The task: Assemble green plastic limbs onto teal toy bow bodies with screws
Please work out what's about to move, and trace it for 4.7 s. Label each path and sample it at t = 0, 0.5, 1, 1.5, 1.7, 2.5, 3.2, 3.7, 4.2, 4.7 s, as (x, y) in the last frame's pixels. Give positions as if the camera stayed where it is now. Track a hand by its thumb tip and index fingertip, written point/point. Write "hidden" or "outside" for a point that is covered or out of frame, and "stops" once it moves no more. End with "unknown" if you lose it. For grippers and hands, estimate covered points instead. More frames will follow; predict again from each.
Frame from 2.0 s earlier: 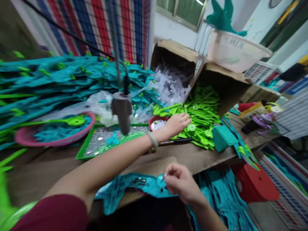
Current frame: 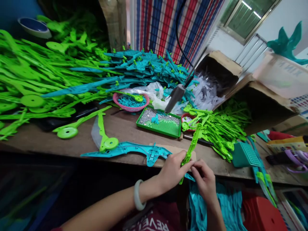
green plastic limb with round end: (192, 149) (178, 155) (177, 179) (169, 164) (168, 162) (170, 160) (174, 159) (174, 140) (177, 144) (181, 149)
left hand: (193, 161)/(187, 165) (187, 171)/(183, 162) (181, 190)/(181, 189) (172, 173)/(170, 175) (178, 168)/(171, 173) (177, 165)/(170, 171) (180, 161)/(175, 173) (180, 145)/(175, 154) unknown
right hand: (191, 167)/(189, 170) (191, 160)/(189, 163) unknown

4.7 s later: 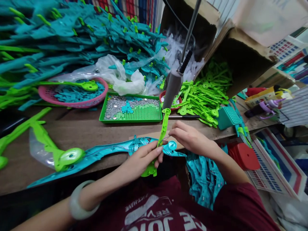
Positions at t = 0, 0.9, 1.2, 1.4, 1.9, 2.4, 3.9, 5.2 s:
green plastic limb with round end: (162, 136) (166, 141) (163, 139) (164, 138) (167, 138) (169, 137) (167, 139) (182, 137)
left hand: (165, 147)/(161, 160) (167, 151)/(164, 160) (165, 148)/(163, 160) (164, 145)/(161, 157) (165, 141)/(158, 151) (164, 144)/(159, 150) (162, 146)/(157, 152) (176, 142)/(171, 152)
right hand: (173, 136)/(168, 138) (171, 134)/(170, 137) (171, 133)/(168, 135) (171, 133)/(168, 135) (171, 136)/(170, 137) (173, 138)/(170, 140) (170, 141)/(165, 141) (183, 139)/(180, 136)

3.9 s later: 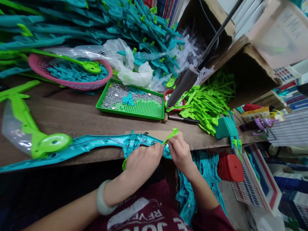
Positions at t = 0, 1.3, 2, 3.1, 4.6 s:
green plastic limb with round end: (166, 141) (184, 141) (179, 142) (179, 141) (178, 143)
left hand: (160, 147)/(153, 153) (177, 146)/(169, 155) (175, 147)/(166, 153) (174, 146)/(165, 155) (173, 149)/(165, 158)
right hand: (170, 143)/(165, 142) (187, 143)/(182, 139) (182, 141)/(178, 140) (183, 143)/(181, 144) (182, 149)/(180, 147)

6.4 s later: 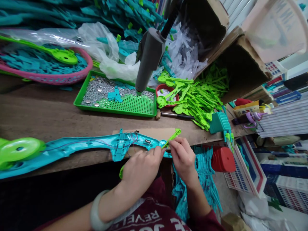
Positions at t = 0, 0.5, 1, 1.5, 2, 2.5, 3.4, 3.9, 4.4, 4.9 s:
green plastic limb with round end: (168, 142) (167, 143) (168, 143) (169, 142) (172, 142) (191, 132) (175, 139) (175, 140) (182, 135) (183, 119)
thin red and blue wire: hidden hidden hidden hidden hidden (186, 140) hidden hidden hidden (183, 128)
left hand: (160, 150)/(154, 157) (157, 151)/(154, 158) (164, 149)/(158, 157) (164, 149)/(157, 158) (168, 149)/(161, 158) (171, 136)/(170, 118) (161, 152)/(162, 151) (161, 150)/(162, 151) (176, 140)/(175, 130) (176, 128)/(179, 123)
right hand: (172, 147)/(166, 143) (170, 150)/(168, 140) (173, 144)/(171, 142) (173, 143)/(172, 142) (174, 143)/(177, 143) (204, 134)/(202, 130) (185, 129)/(185, 130) (185, 129)/(184, 130) (189, 124)/(189, 124) (180, 128)/(182, 125)

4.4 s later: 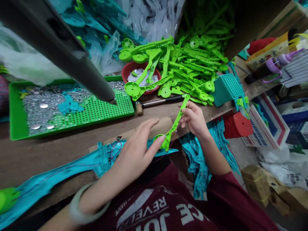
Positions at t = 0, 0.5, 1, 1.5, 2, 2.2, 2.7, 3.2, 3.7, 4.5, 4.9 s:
green plastic limb with round end: (173, 128) (167, 108) (151, 119) (149, 115) (149, 118) (153, 116) (153, 119) (156, 121) (153, 127) (153, 133) (166, 125)
thin red and blue wire: hidden (169, 120) (158, 131) (152, 132) (152, 137) (151, 138) (154, 141) hidden hidden hidden hidden
left hand: (164, 139)/(162, 125) (161, 124)/(163, 115) (152, 137)/(155, 120) (148, 141)/(153, 118) (145, 142)/(152, 120) (148, 142)/(155, 122) (150, 144)/(156, 123) (153, 146)/(158, 127) (151, 144)/(162, 136) (151, 152)/(161, 146) (160, 136)/(160, 134)
right hand: (181, 110)/(181, 108) (164, 123)/(168, 117) (169, 130)/(164, 124) (153, 138)/(151, 135) (153, 141)/(149, 140) (152, 142)/(148, 142) (159, 139)/(155, 143) (158, 145)/(158, 149) (158, 147)/(151, 145) (151, 149)/(153, 135) (165, 131)/(164, 127)

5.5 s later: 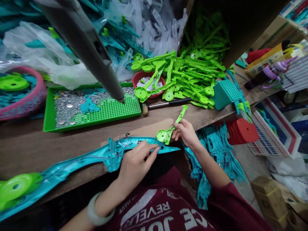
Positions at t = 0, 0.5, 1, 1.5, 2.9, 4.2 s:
teal toy bow body: (98, 156) (98, 156) (98, 156) (98, 156) (98, 156) (106, 165)
left hand: (157, 149)/(158, 149) (156, 148)/(156, 148) (154, 145)/(153, 150) (154, 144)/(154, 147) (154, 143)/(154, 146) (144, 142)/(143, 147)
right hand: (172, 124)/(175, 124) (169, 125)/(173, 124) (169, 137)/(167, 137) (165, 135)/(166, 136) (164, 133)/(164, 134) (157, 149)/(155, 144)

